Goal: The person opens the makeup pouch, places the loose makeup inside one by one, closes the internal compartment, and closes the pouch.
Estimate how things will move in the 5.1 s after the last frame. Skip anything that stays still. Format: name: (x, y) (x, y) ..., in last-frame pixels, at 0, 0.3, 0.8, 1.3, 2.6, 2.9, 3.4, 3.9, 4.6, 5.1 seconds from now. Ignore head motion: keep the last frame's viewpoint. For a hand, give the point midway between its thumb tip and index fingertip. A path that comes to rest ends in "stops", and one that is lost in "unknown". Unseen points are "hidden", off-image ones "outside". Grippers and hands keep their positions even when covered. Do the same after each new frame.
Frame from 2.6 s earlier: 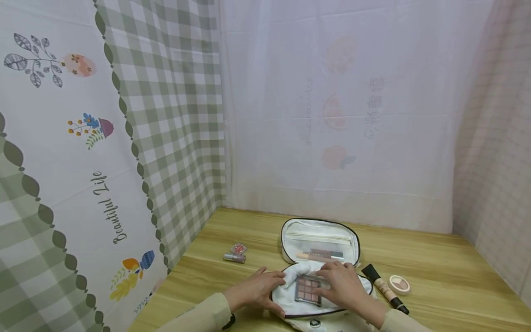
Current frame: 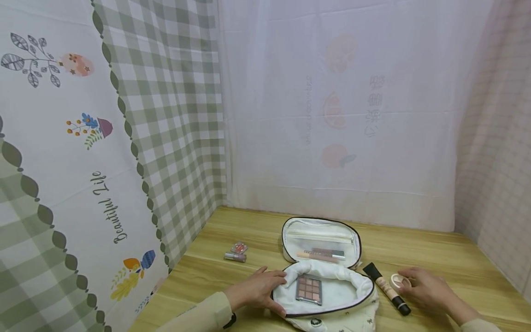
round cream concealer compact: (401, 282) (401, 282) (400, 280) (396, 272) (368, 268) (359, 270) (344, 275) (334, 281) (331, 287) (331, 287)
right hand: (406, 283) (405, 282) (406, 280) (401, 274) (373, 270) (362, 272) (348, 278) (338, 286) stops

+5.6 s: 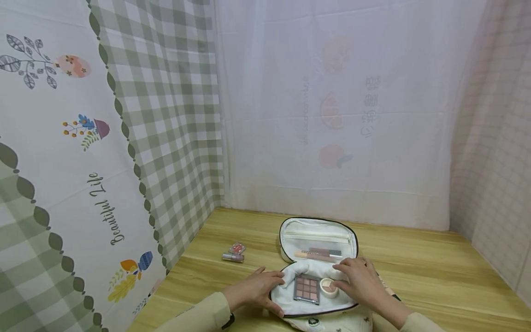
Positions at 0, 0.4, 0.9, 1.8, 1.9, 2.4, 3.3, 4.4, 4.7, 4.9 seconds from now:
beige and black foundation tube: (387, 289) (387, 289) (387, 289) (387, 289) (387, 289) (383, 287) (383, 286) (379, 266) (375, 263) (370, 262)
right hand: (340, 278) (346, 273) (358, 267) (389, 274) (388, 277) (389, 285) (393, 291) (385, 269) (381, 267) (377, 266)

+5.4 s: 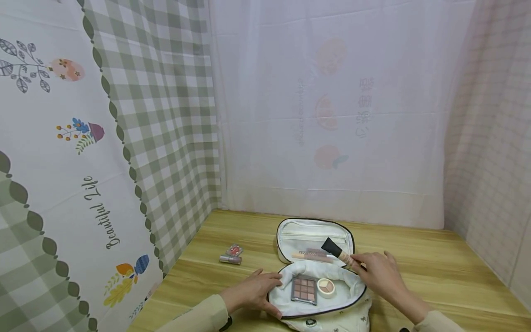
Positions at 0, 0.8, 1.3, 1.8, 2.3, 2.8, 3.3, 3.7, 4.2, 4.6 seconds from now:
beige and black foundation tube: (350, 261) (326, 287) (322, 307) stops
left hand: (287, 304) (287, 304) (287, 304) (288, 304) (287, 304) (288, 301) (287, 297) (286, 295) (270, 276) (248, 258)
right hand: (357, 265) (337, 292) (334, 313) (336, 319) (334, 312) (351, 303) (362, 310) stops

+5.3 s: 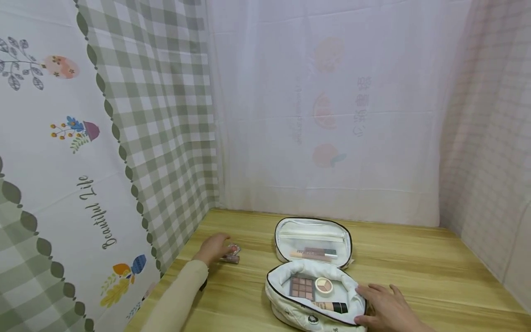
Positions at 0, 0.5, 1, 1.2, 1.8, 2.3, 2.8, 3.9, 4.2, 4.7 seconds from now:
small clear pink blush case: (233, 249) (233, 250) (233, 248) (234, 247) (245, 241) (273, 243) (306, 253) (337, 285) (339, 289) (341, 294)
left hand: (236, 246) (237, 250) (238, 254) (238, 252) (251, 246) (281, 247) (314, 254) (346, 290) (345, 294) (351, 299)

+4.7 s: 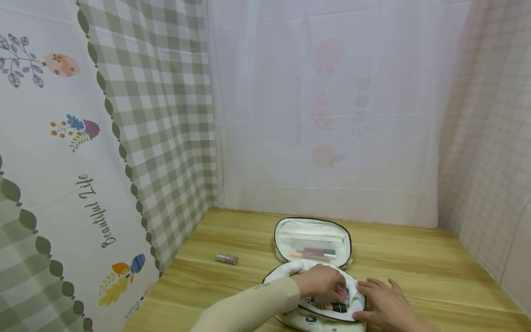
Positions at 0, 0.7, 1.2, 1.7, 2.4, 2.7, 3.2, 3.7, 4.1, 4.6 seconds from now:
lip gloss with silver cap: (227, 258) (227, 258) (227, 258) (227, 258) (227, 258) (228, 258) (228, 257) (237, 250) (247, 247) (275, 250)
left hand: (350, 299) (344, 298) (302, 257) (254, 244) (234, 257) (232, 262) (231, 263) (243, 254) (256, 250) (280, 256)

